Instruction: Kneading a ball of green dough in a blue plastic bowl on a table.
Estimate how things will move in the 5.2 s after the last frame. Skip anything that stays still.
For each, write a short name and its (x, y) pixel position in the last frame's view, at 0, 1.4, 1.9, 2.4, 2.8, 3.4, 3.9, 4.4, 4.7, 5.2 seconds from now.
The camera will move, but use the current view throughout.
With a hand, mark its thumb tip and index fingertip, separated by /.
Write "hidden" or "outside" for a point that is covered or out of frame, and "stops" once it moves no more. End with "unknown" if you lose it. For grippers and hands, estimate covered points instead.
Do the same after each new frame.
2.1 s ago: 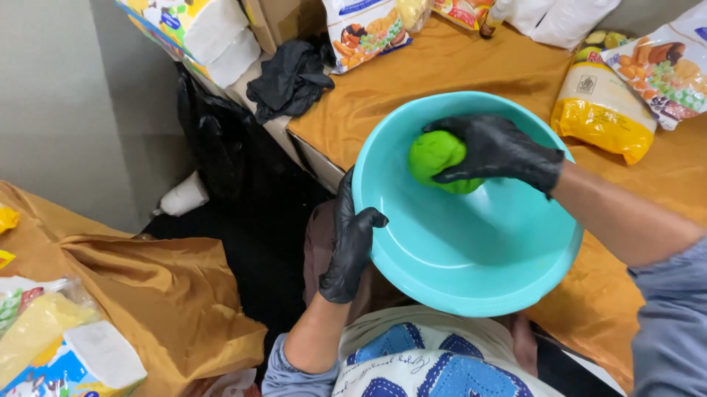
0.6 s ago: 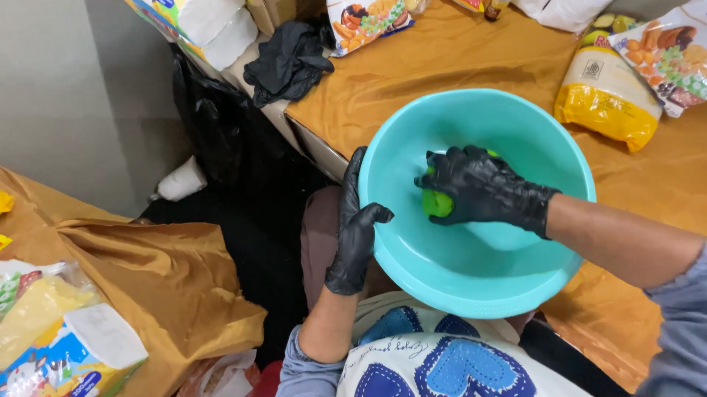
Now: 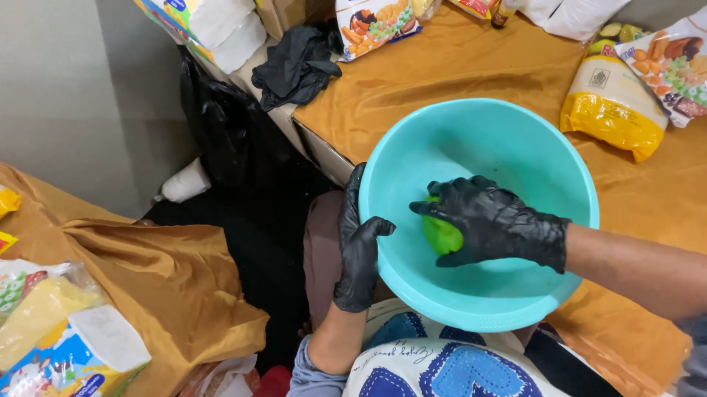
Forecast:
green dough ball: (449, 226) (481, 219) (460, 211) (454, 202) (465, 192) (454, 212) (450, 215) (483, 204) (433, 217) (475, 207)
left hand: (395, 220)/(363, 170) (381, 207)/(357, 164) (391, 210)/(364, 162) (390, 213)/(366, 164) (385, 214)/(360, 165) (385, 213)/(363, 163) (391, 209)/(370, 160) (381, 212)/(366, 169) (386, 201)/(372, 172) (385, 204)/(380, 175)
right hand: (438, 266)/(415, 206) (482, 258)/(454, 161) (422, 217)/(422, 183) (443, 234)/(441, 189) (460, 209)/(455, 158) (420, 215)/(416, 182) (438, 245)/(435, 197) (520, 247)/(499, 151) (420, 243)/(407, 192) (505, 236)/(497, 136)

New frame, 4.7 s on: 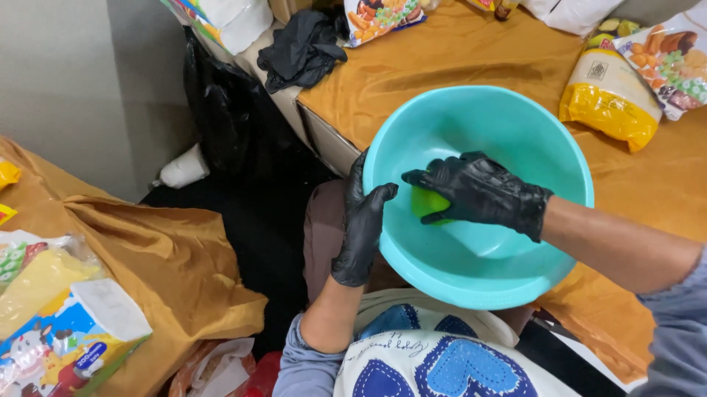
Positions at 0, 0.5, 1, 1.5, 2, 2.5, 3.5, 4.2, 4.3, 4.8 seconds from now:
green dough ball: (437, 198) (480, 187) (458, 188) (449, 192) (492, 178) (484, 180) (471, 194) (483, 176) (481, 172) (455, 159)
turquoise blue plastic bowl: (478, 197) (477, 196) (482, 194) (488, 193) (487, 196) (491, 198) (525, 172) stops
left hand: (392, 180)/(380, 152) (392, 183)/(388, 155) (394, 175)/(377, 150) (407, 175)/(390, 154) (394, 184)/(378, 140) (385, 191)/(371, 141) (479, 213)/(441, 177) (486, 167)/(455, 155) (489, 153)/(454, 154) (458, 232)/(450, 173)
right hand: (424, 224)/(413, 174) (509, 214)/(503, 119) (430, 188)/(423, 154) (431, 208)/(424, 171) (502, 211)/(498, 125) (475, 181)/(478, 134) (497, 212)/(472, 132) (493, 175)/(509, 126) (499, 161)/(519, 130) (475, 219)/(476, 139)

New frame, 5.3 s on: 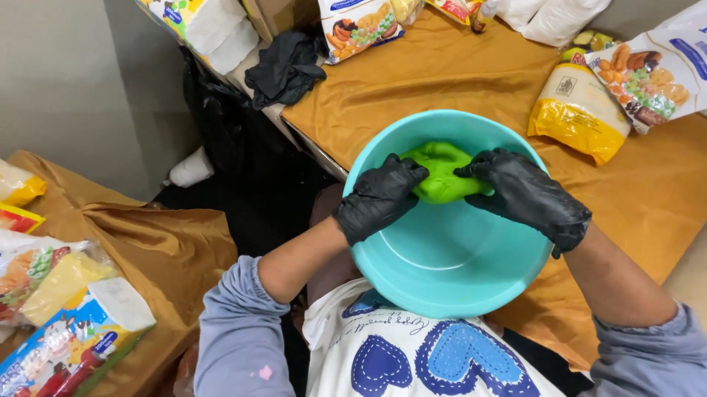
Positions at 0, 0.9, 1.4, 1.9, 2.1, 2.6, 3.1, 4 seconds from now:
green dough ball: (444, 173) (450, 186) (441, 182) (439, 190) (449, 183) (438, 178) (442, 185) (450, 199)
left hand: (432, 196)/(427, 168) (461, 222)/(442, 166) (428, 212)/(424, 166) (437, 207)/(428, 181) (438, 195)/(427, 160) (411, 181)/(414, 172) (435, 182)/(431, 143) (432, 240)/(419, 175)
right hand: (466, 201)/(460, 175) (456, 207)/(454, 182) (444, 203)/(453, 171) (459, 202)/(455, 176) (464, 205)/(467, 170) (457, 203)/(451, 173) (465, 190)/(453, 172) (473, 220)/(462, 161)

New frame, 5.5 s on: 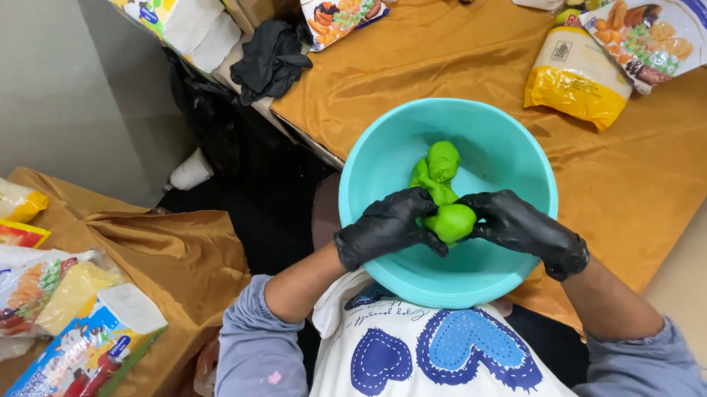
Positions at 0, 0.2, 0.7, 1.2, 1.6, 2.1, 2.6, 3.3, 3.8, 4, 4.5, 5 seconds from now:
green dough ball: (443, 193) (441, 193) (438, 190) (435, 191) (441, 180) (435, 171) (449, 162) (432, 239) (436, 212) (436, 216) (437, 184) (435, 178)
left hand: (454, 243)/(444, 205) (442, 214)/(429, 219) (448, 196)/(430, 198) (421, 226)/(420, 190) (441, 225)/(435, 169) (434, 176)/(420, 140) (426, 191)/(437, 142) (439, 203)/(433, 159) (429, 206)/(421, 178) (431, 266)/(429, 192) (423, 196)/(421, 159) (443, 228)/(419, 153)
right hand: (458, 234)/(449, 214) (447, 226)/(456, 178) (437, 190)/(440, 182) (434, 246)/(440, 184) (440, 197)/(436, 161) (433, 209)/(448, 166) (438, 189)/(444, 135) (448, 269)/(439, 243) (455, 200)/(456, 177) (440, 241)/(443, 203) (454, 198)/(446, 171) (429, 225)/(430, 144)

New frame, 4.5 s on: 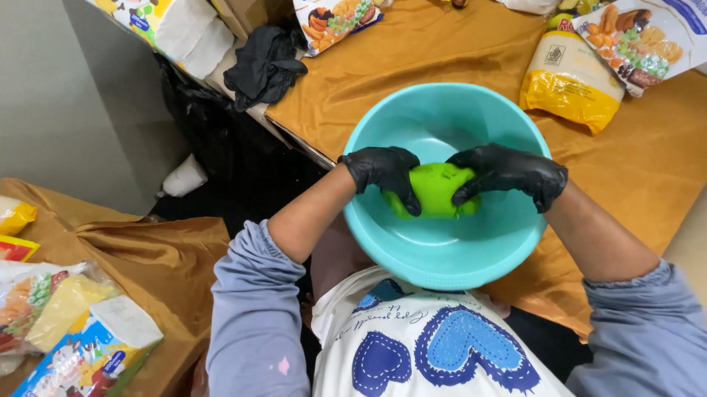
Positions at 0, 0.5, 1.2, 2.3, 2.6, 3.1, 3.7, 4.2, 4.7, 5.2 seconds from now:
green dough ball: (434, 191) (432, 184) (441, 162) (433, 180) (462, 160) (427, 183) (441, 198) (446, 179) (424, 178) (448, 187)
turquoise blue plastic bowl: (446, 187) (446, 187) (446, 187) (455, 206) (448, 209) (448, 206) (444, 196) stops
left hand: (421, 203)/(417, 165) (442, 236)/(416, 160) (419, 190)/(423, 143) (381, 176)/(361, 144) (378, 188)/(367, 157) (381, 198)/(375, 161) (377, 195)/(365, 158) (379, 198)/(366, 163) (376, 184)/(364, 150) (371, 185)/(362, 150)
right hand: (452, 205)/(443, 177) (427, 232)/(426, 151) (459, 181)/(445, 136) (413, 214)/(409, 164) (447, 208)/(440, 142) (421, 209)/(417, 161) (438, 256)/(414, 168) (435, 204)/(433, 149) (409, 211)/(404, 158) (447, 232)/(451, 137)

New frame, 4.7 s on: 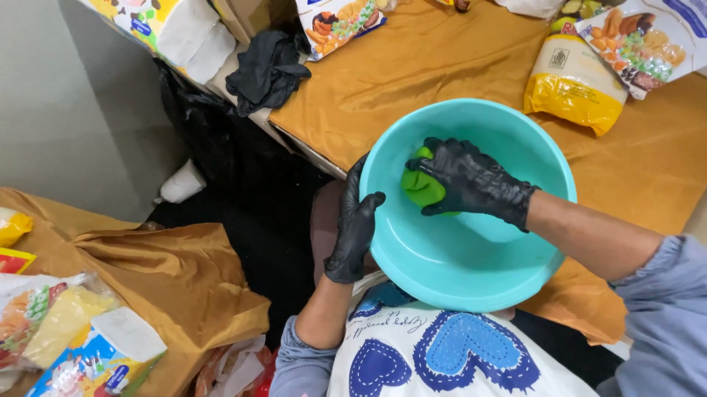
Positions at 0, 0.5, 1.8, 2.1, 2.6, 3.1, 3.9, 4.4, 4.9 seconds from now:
green dough ball: (431, 182) (457, 191) (456, 163) (424, 181) (460, 171) (436, 175) (430, 172) (423, 201) (436, 172)
turquoise blue plastic bowl: (467, 204) (464, 206) (454, 203) (459, 200) stops
left hand: (384, 189)/(371, 154) (379, 189)/(369, 154) (370, 184)/(354, 146) (373, 179)/(361, 141) (363, 180)/(349, 145) (365, 182)/(354, 152) (364, 177)/(357, 154) (370, 174)/(363, 154) (376, 175)/(367, 157)
right hand: (417, 215)/(410, 162) (457, 237)/(460, 140) (456, 184)/(470, 139) (417, 226)/(416, 160) (465, 199)/(462, 126) (418, 187)/(415, 147) (413, 187)/(425, 148) (415, 225)/(410, 184) (441, 219)/(428, 135)

